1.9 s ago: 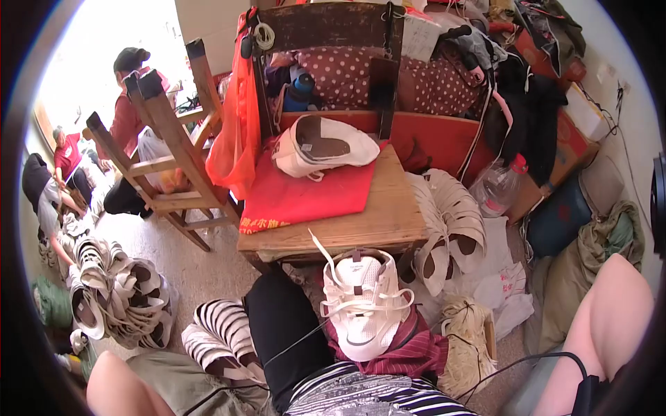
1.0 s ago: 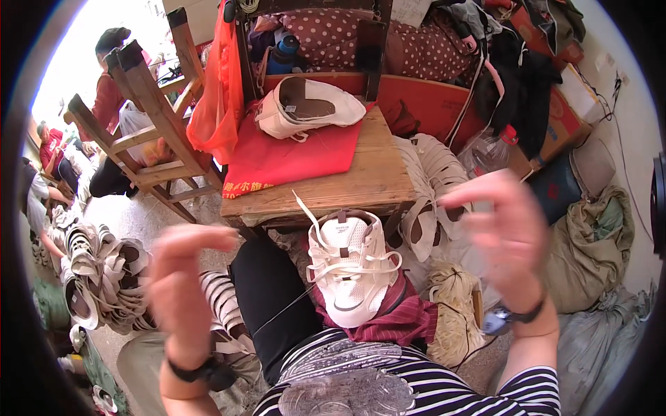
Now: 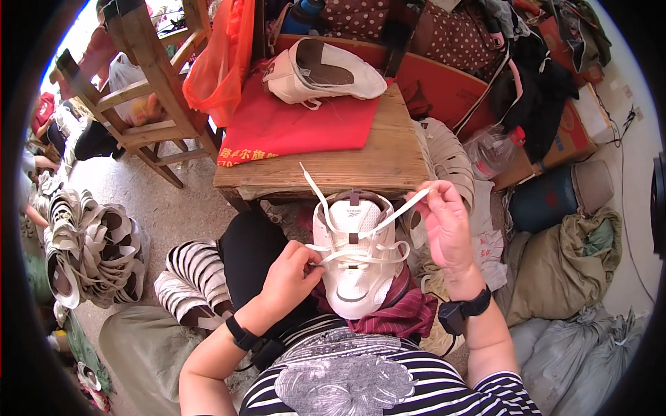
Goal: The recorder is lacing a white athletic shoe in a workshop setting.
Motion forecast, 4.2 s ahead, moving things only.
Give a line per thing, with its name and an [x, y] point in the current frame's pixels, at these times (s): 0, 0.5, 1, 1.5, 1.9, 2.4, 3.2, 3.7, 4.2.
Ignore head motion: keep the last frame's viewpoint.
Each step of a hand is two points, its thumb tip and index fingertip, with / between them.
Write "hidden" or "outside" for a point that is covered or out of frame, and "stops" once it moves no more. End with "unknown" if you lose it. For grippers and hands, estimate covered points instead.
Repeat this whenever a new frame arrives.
left hand: [319, 268]/[316, 261] [311, 261]/[312, 255] [323, 250]/[323, 244] [330, 238]/[336, 226] [277, 222]/[275, 217] [232, 212]/[228, 207] [341, 248]/[339, 245] [329, 246]/[321, 240] [314, 247]/[312, 245]
right hand: [433, 190]/[430, 188] [479, 166]/[477, 172] [562, 160]/[559, 166] [382, 271]/[392, 261] [393, 268]/[398, 259] [378, 239]/[382, 227] [365, 251]/[363, 242] [382, 230]/[387, 235] [394, 230]/[396, 236]

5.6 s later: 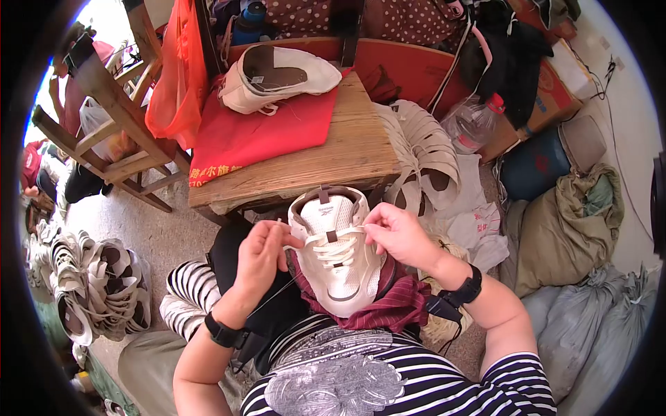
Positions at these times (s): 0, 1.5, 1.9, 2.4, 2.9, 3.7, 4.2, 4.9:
white flat shoelace: [333, 244] [335, 246] [327, 244] [326, 246] [310, 248] [328, 236] [331, 242] [331, 243]
left hand: [278, 226]/[288, 230] [312, 237]/[305, 234] [319, 197]/[321, 207] [302, 259]/[296, 254] [293, 255]/[288, 254] [220, 198]/[233, 202] [269, 218]/[281, 222] [293, 235]/[289, 237]
right hand: [366, 225]/[367, 231] [355, 230]/[365, 226] [338, 206]/[346, 214] [313, 196]/[318, 211] [296, 302]/[291, 292] [406, 148]/[398, 142] [369, 218]/[373, 214] [363, 216]/[359, 206]

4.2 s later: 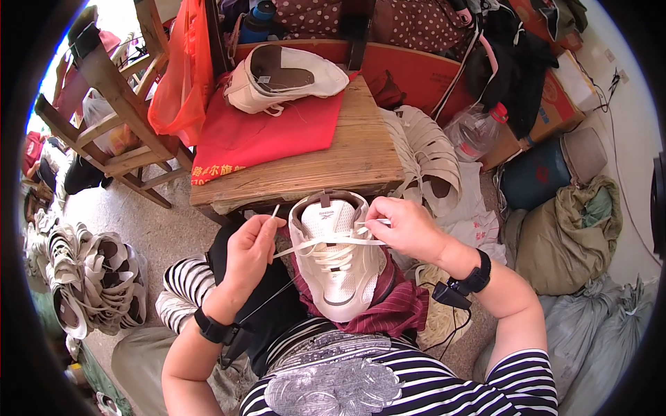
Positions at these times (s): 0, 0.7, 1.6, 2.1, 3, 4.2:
white athletic shoe upper: [334, 256] [333, 257] [333, 258] [335, 258] [334, 257] [332, 281]
white athletic shoe upper: hidden hidden hidden hidden [177, 315] [200, 212]
left hand: [271, 220]/[282, 224] [294, 238]/[290, 240] [331, 206]/[329, 206] [310, 260]/[305, 251] [200, 317]/[201, 316] [221, 274]/[196, 244]
right hand: [371, 223]/[375, 220] [365, 222]/[361, 212] [346, 215]/[353, 211] [351, 223]/[362, 216] [379, 245]/[377, 234] [323, 207]/[293, 229]

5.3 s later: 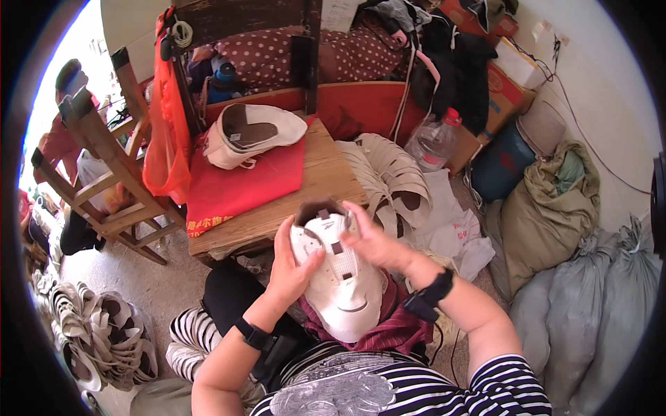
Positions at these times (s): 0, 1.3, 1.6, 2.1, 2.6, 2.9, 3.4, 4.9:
white flat shoelace: hidden hidden [421, 257] [368, 295] [354, 291] [350, 293] [353, 273] [352, 274]
left hand: [319, 253]/[291, 220] outside/[406, 402] outside [336, 310]/[347, 315] [354, 302]/[357, 311] [345, 299]/[347, 306] [338, 293]/[345, 274] [329, 297]/[347, 277]
right hand: [344, 235]/[347, 205] [422, 274]/[426, 276] [424, 250]/[420, 253] [401, 288]/[401, 283] [365, 287]/[353, 279] [360, 293]/[359, 289] [362, 274]/[363, 268] [360, 279]/[364, 274]

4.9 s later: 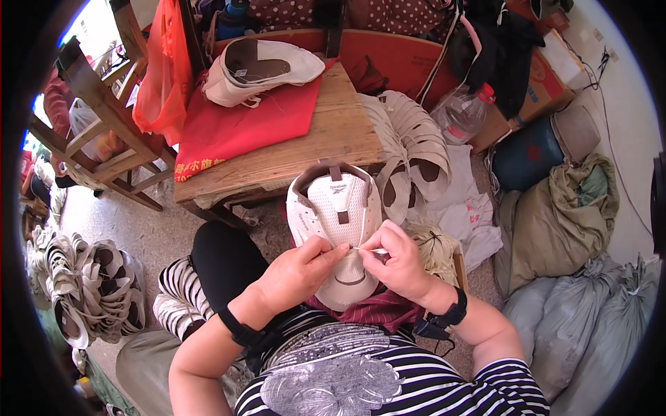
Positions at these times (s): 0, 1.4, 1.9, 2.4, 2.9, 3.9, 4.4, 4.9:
white flat shoelace: [356, 246] [348, 249] [330, 247] [312, 246] [295, 244] [310, 256] [333, 248] [333, 247]
left hand: [325, 268]/[349, 249] [335, 255]/[338, 246] [345, 255]/[340, 246] [346, 251]/[337, 245] [180, 251]/[176, 251] [135, 270]/[137, 271] [107, 280]/[109, 282] [259, 235]/[265, 231]
right hand: [363, 254]/[369, 249] [357, 255]/[360, 248] outside unknown

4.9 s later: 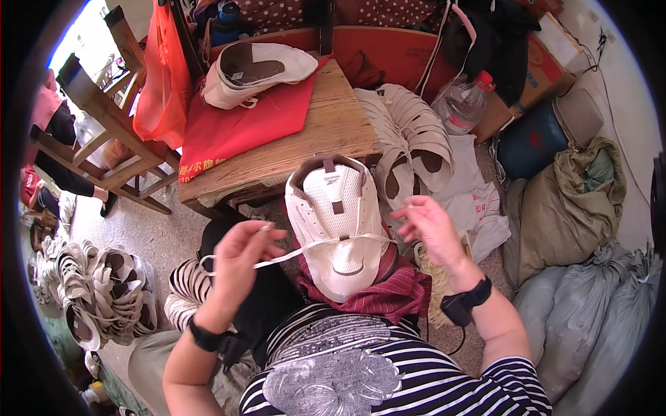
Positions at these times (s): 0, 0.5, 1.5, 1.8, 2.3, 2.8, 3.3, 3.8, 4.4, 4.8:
white flat shoelace: [333, 240] [342, 240] [336, 243] [338, 241] [350, 234] [348, 226] [347, 235] [341, 214] [414, 138] [339, 179]
left hand: [260, 231]/[266, 226] [322, 247]/[321, 255] [318, 251]/[321, 235] [327, 241]/[319, 237] [343, 240]/[342, 233] [339, 227]/[339, 223] [339, 241]/[340, 239] [331, 216]/[325, 199] [351, 263]/[375, 237] [297, 201]/[319, 221]
right hand: [411, 210]/[406, 202] [368, 237]/[374, 234] [373, 243]/[373, 235] [371, 234]/[354, 221] [370, 228]/[364, 218] [356, 229]/[362, 221] [350, 224]/[353, 231] [343, 223]/[337, 210] unknown

